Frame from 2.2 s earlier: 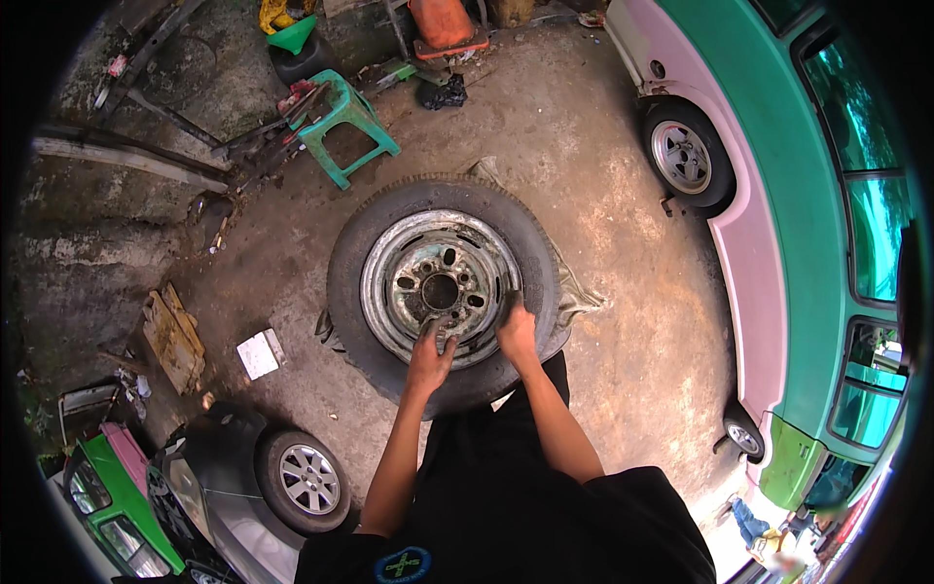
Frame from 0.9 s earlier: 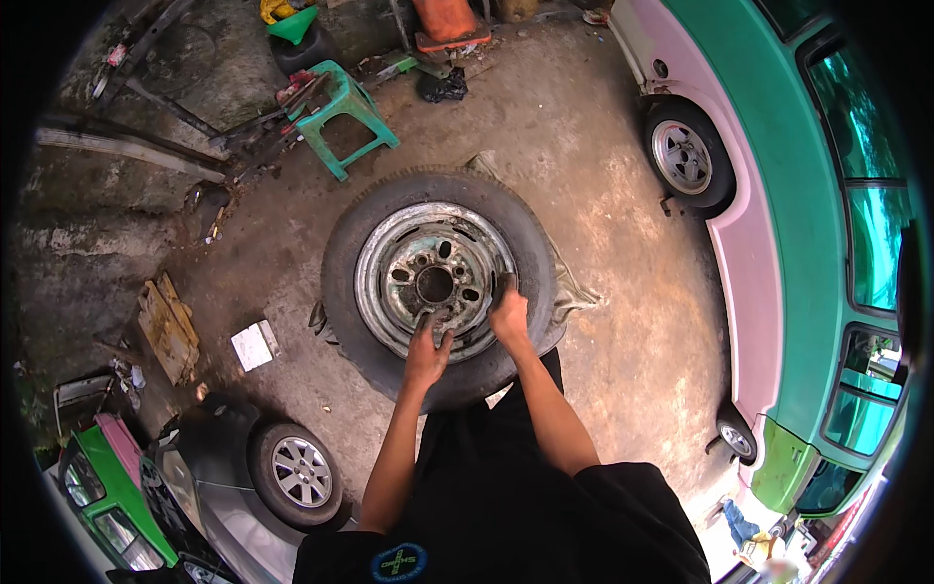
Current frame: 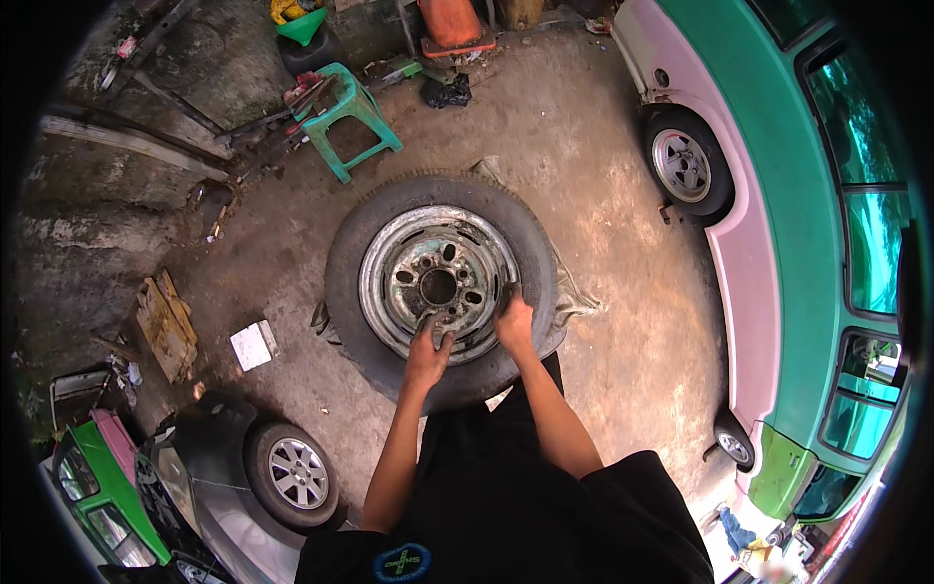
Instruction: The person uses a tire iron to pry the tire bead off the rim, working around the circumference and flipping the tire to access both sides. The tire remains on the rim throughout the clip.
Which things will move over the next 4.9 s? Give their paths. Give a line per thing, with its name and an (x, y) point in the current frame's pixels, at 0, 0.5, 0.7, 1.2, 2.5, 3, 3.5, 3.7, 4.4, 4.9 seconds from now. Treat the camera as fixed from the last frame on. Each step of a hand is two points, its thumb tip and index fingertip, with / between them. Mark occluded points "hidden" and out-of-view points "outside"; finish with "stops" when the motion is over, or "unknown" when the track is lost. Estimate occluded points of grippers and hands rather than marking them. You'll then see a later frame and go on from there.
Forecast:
short dark metal hand tool: (506, 291) (508, 297) (506, 294) (504, 283) (508, 289) (510, 288) (515, 317) (505, 335) (505, 311) (500, 277)
left hand: (451, 335)/(445, 314) (457, 331)/(451, 307) (469, 325)/(454, 289) (494, 303)/(459, 268) unknown
right hand: (505, 309)/(511, 287) (506, 313)/(508, 288) (510, 318)/(508, 292) (506, 305)/(506, 281) (505, 308)/(505, 280) (505, 308)/(505, 278) (515, 323)/(516, 302) (502, 347)/(504, 327) (497, 336)/(504, 308) (497, 302)/(501, 276)

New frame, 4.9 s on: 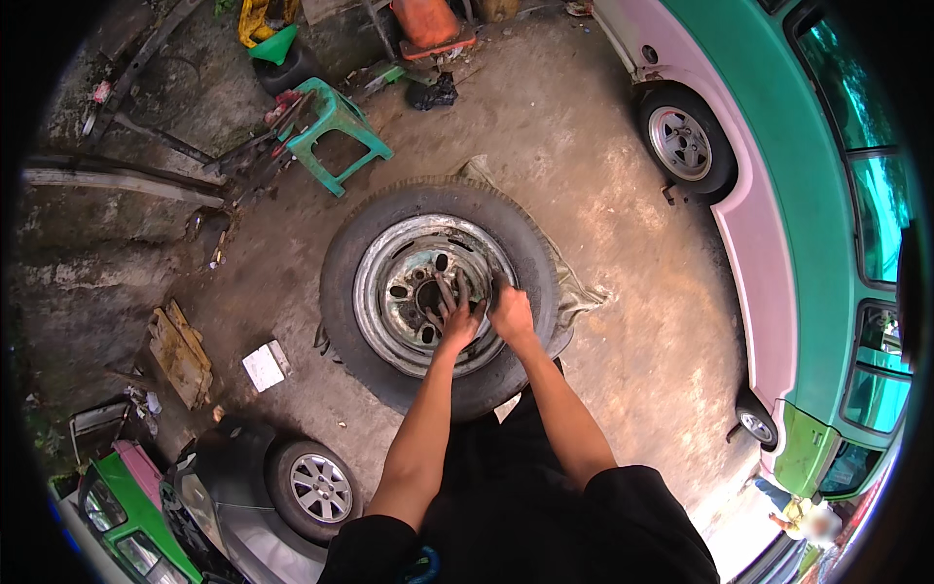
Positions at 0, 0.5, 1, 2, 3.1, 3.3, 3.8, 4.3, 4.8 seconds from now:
short dark metal hand tool: (499, 282) (504, 299) (513, 321) (514, 296) (500, 280) (509, 315) (508, 290) (500, 280) (509, 298)
left hand: (486, 301)/(459, 271) (487, 301)/(460, 272) (489, 301)/(462, 272) (489, 303)/(464, 270) (490, 325)/(466, 277) stops
right hand: (498, 308)/(500, 280) (499, 326)/(505, 299) (497, 332)/(511, 307) (498, 318)/(513, 288) (501, 305)/(503, 280) (501, 318)/(505, 295) (504, 317)/(509, 288) (500, 300)/(503, 277) (508, 306)/(508, 289)

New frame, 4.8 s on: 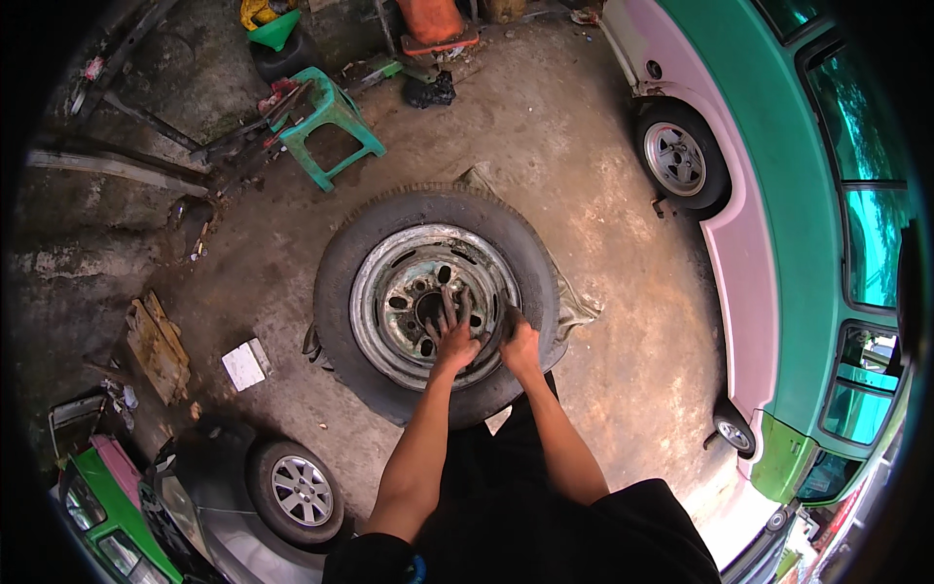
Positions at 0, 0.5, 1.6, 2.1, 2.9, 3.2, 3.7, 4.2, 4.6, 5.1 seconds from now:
short dark metal hand tool: (508, 311) (505, 299) (506, 300) (502, 298) (511, 306) (501, 293) (506, 297) (502, 292) (495, 281) (509, 297)
right hand: (507, 319)/(507, 301) (500, 316)/(503, 290) (504, 311)/(504, 291) (500, 306)/(501, 292) (504, 304)/(505, 291) (495, 295)/(497, 280) (503, 306)/(501, 289) (507, 316)/(501, 294) (503, 308)/(494, 280) (510, 310)/(498, 285)

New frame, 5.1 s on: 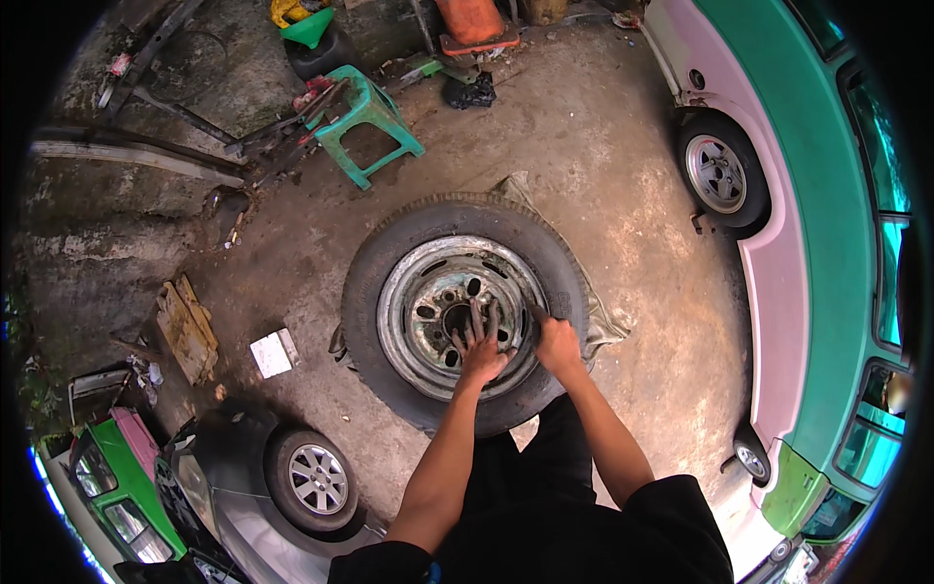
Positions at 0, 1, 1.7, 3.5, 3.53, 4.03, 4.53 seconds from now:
short dark metal hand tool: (539, 312) (525, 288) (539, 300) (519, 261) (521, 263) (532, 275) (526, 278)
right hand: (538, 325)/(528, 299) (535, 312)/(527, 291) (535, 306)/(533, 288) (547, 277)/(527, 268) (549, 278)/(530, 269) (542, 286)/(528, 269) (534, 293)/(527, 278)

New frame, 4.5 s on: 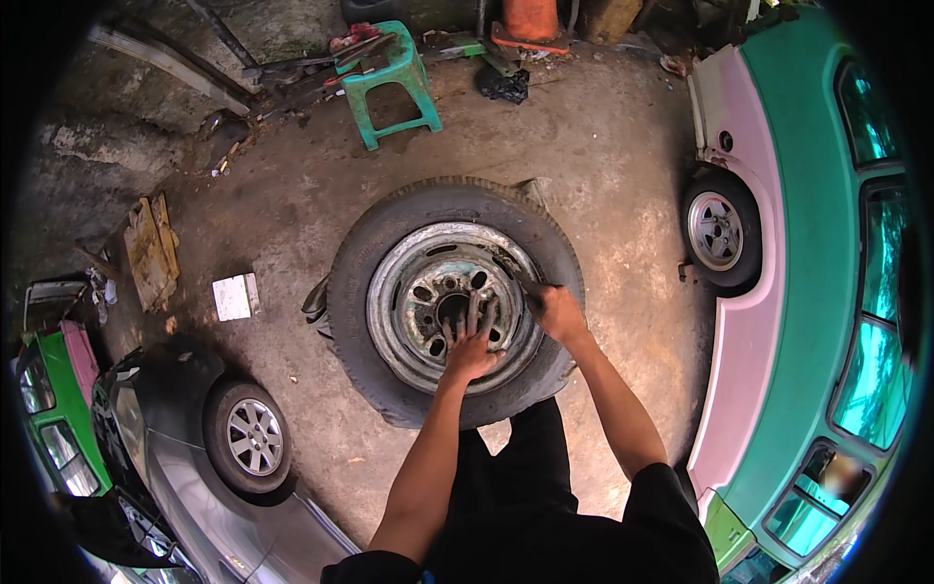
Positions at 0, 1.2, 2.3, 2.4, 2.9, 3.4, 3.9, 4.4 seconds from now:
short dark metal hand tool: (527, 283) (528, 270) (511, 273) (520, 283) (530, 342) (532, 357) (546, 338) (523, 320)
left hand: (503, 355)/(493, 300) (504, 354)/(495, 299) (503, 353)/(492, 298) (502, 352)/(492, 297) (484, 351)/(491, 307) (473, 341)/(483, 303) (451, 327)/(443, 291) (398, 321)/(376, 291)
right hand: (532, 300)/(528, 283) (546, 292)/(531, 274) (529, 296)/(520, 283) (530, 301)/(518, 279) (526, 356)/(530, 331) (529, 354)/(539, 343) (534, 355)/(557, 342) (515, 328)/(525, 323)

